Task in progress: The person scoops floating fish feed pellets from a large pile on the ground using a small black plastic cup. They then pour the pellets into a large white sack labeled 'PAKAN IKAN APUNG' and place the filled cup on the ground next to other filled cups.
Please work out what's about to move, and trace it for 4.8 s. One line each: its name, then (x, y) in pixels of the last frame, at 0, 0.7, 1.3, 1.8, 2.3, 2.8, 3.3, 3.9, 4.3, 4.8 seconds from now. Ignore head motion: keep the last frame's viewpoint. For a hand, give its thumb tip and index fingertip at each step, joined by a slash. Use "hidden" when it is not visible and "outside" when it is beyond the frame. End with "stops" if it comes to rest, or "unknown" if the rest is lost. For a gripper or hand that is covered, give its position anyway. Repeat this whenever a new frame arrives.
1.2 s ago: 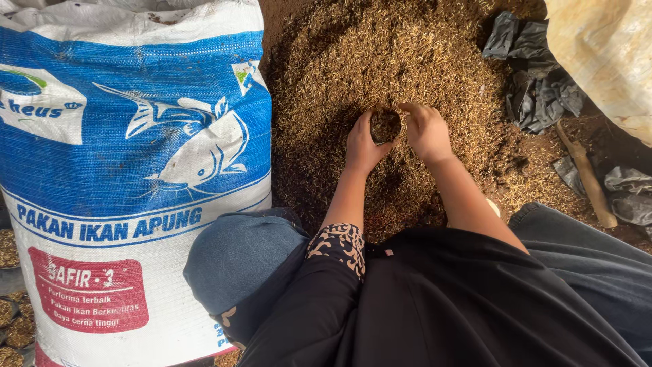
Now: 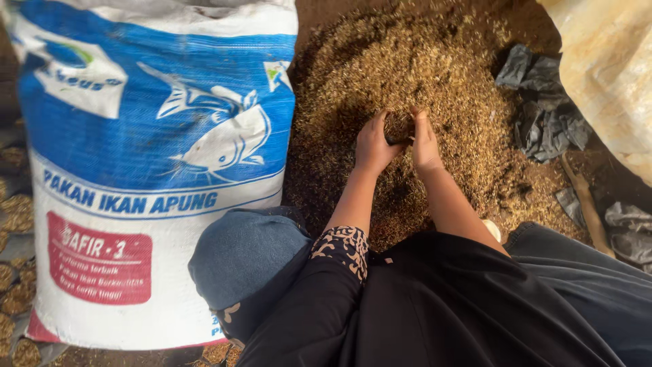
small black plastic cup filled with brown mix: (398, 127) (104, 156) outside outside outside outside outside hidden hidden hidden
crumpled empty black plastic bag: (513, 66) (513, 66) (513, 66) (513, 66) (513, 66) (513, 66) (513, 66) (513, 66) (513, 66) (479, 61)
left hand: (406, 145)/(385, 109) (170, 164)/(62, 135) outside outside outside outside (121, 244)/(61, 249) (428, 101)/(426, 78) (432, 114)/(430, 98) (405, 114)/(400, 99)
right hand: (424, 111)/(413, 107) (145, 95)/(123, 92) outside outside outside outside (124, 214)/(102, 209) (422, 100)/(421, 94) (463, 98)/(467, 87) (466, 79)/(485, 74)

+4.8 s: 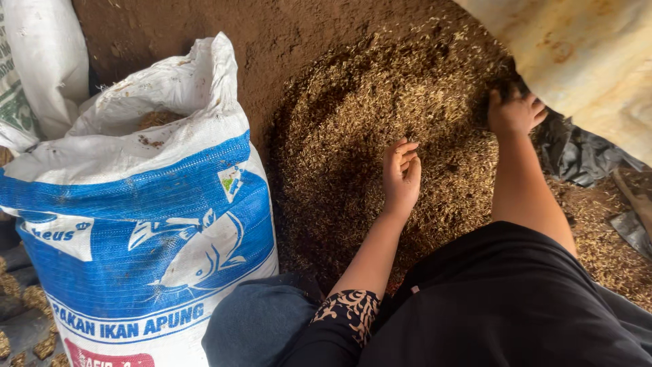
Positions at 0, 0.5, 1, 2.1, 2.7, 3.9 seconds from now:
crumpled empty black plastic bag: (503, 84) (479, 108) (379, 212) (378, 218) (377, 213) (387, 226)
left hand: (418, 157)/(409, 140) (422, 151)/(422, 143) (369, 178)/(363, 168) (340, 189)/(355, 187) (372, 199)/(366, 180) (364, 194)/(365, 185)
right hand: (492, 89)/(517, 76) (492, 120)/(483, 108) (390, 190)/(398, 174) (402, 183)/(404, 186) (397, 182)/(403, 187) (403, 198)/(402, 180)

